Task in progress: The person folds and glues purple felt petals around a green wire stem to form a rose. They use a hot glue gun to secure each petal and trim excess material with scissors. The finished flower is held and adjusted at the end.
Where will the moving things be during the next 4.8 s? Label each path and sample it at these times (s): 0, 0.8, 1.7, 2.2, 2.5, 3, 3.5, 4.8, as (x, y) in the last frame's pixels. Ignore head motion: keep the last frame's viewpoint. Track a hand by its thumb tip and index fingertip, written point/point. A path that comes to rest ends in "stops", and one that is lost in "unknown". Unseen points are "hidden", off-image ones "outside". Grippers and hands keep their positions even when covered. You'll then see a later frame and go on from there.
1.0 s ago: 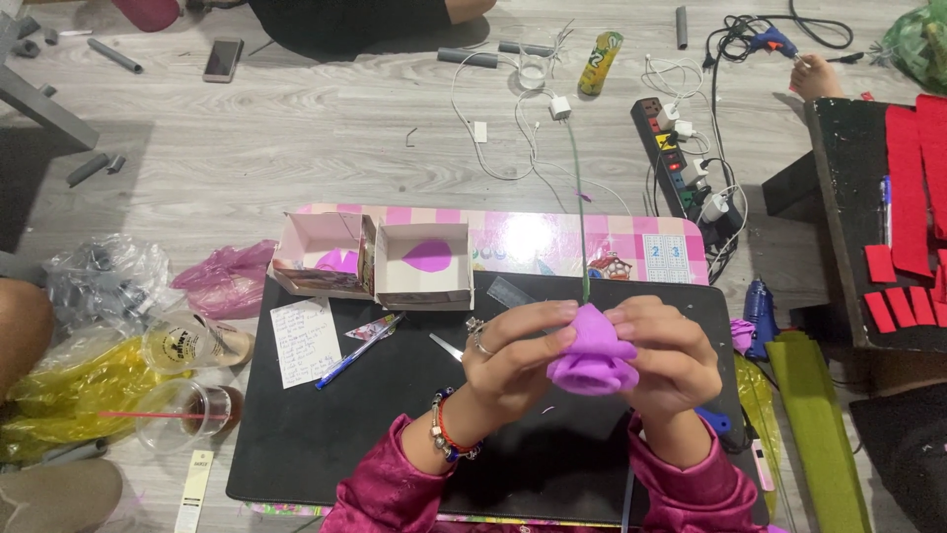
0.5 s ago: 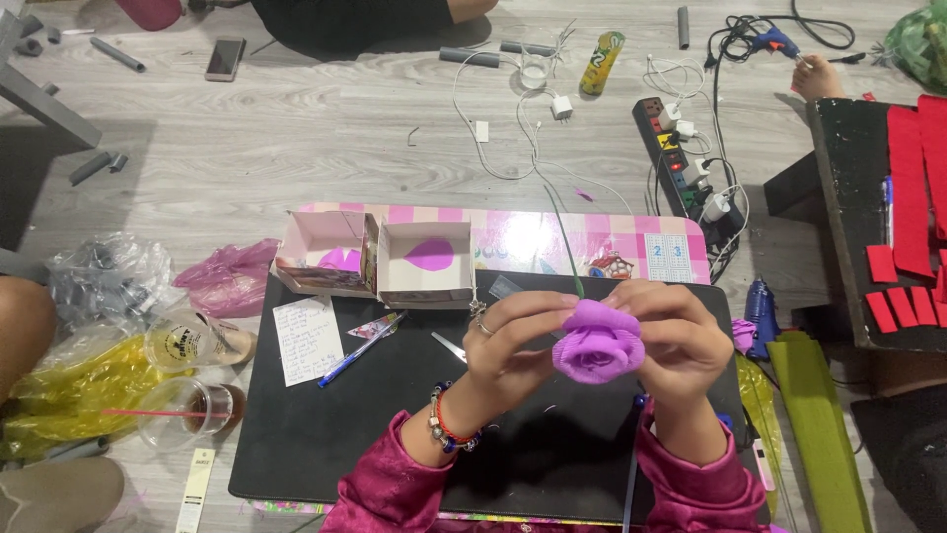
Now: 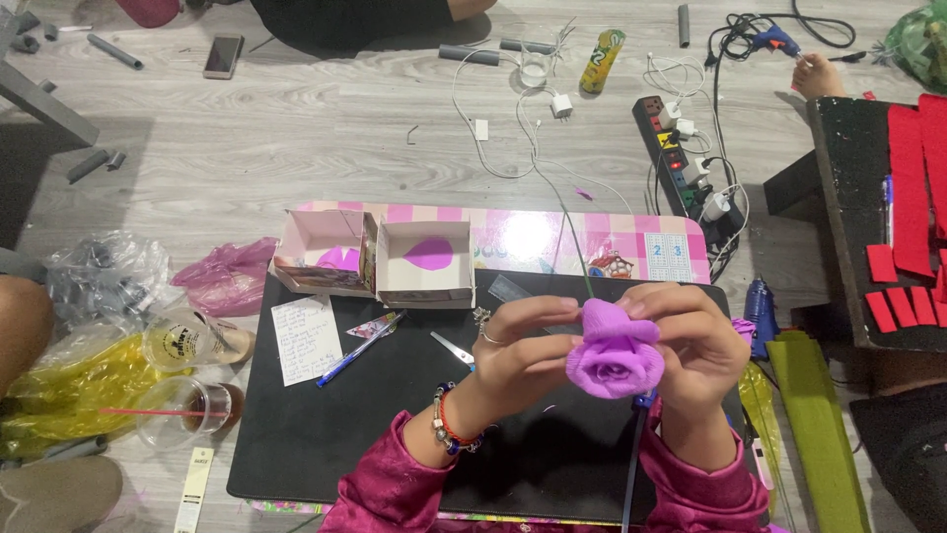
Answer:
purple rose with green wire stem: (613, 354) (622, 364) (609, 374) (606, 378) (607, 372) (590, 323) (596, 327) (593, 341)
left hand: (591, 360)/(586, 343) (597, 376)/(589, 334) (583, 377)/(583, 361) (589, 384)/(583, 363) (592, 383)/(581, 353) (583, 332)/(565, 310) (590, 334)/(578, 311) (583, 342)/(575, 327)
right hand: (645, 352)/(643, 339) (653, 355)/(648, 341) (602, 404)/(646, 374) (629, 404)/(645, 378) (617, 390)/(642, 370) (590, 334)/(608, 318) (595, 328)/(612, 324) (598, 340)/(616, 344)

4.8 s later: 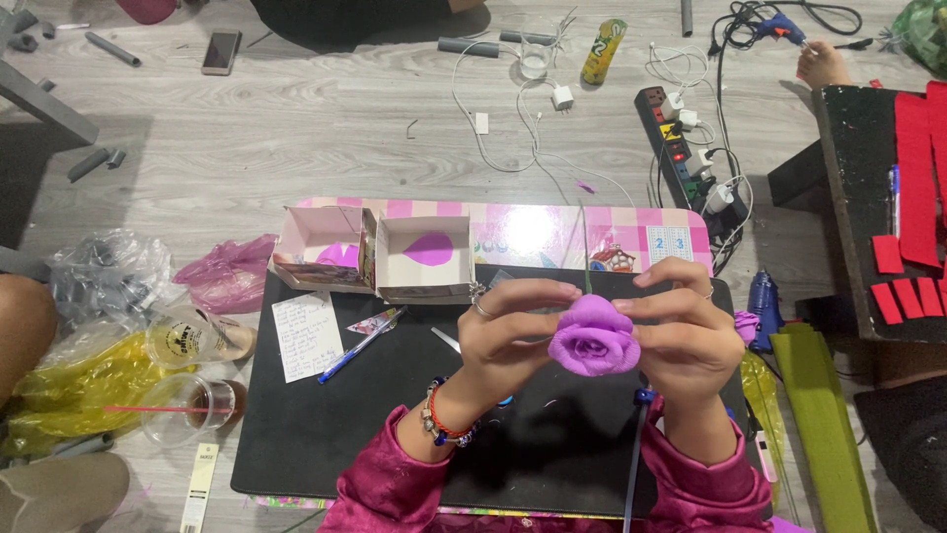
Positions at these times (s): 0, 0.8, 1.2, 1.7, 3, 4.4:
purple rose with green wire stem: (593, 338) (604, 363) (592, 310) (604, 325) (601, 338) (590, 333)
left hand: (583, 338)/(575, 323) (589, 349)/(597, 353) (583, 315)/(579, 291) (594, 334)/(591, 297) (593, 345)/(590, 312) (592, 331)/(579, 291)
right hand: (598, 336)/(617, 340) (612, 371)/(627, 368) (597, 316)/(618, 312) (642, 309)/(630, 312) (614, 355)/(622, 337) (602, 341)/(610, 335)

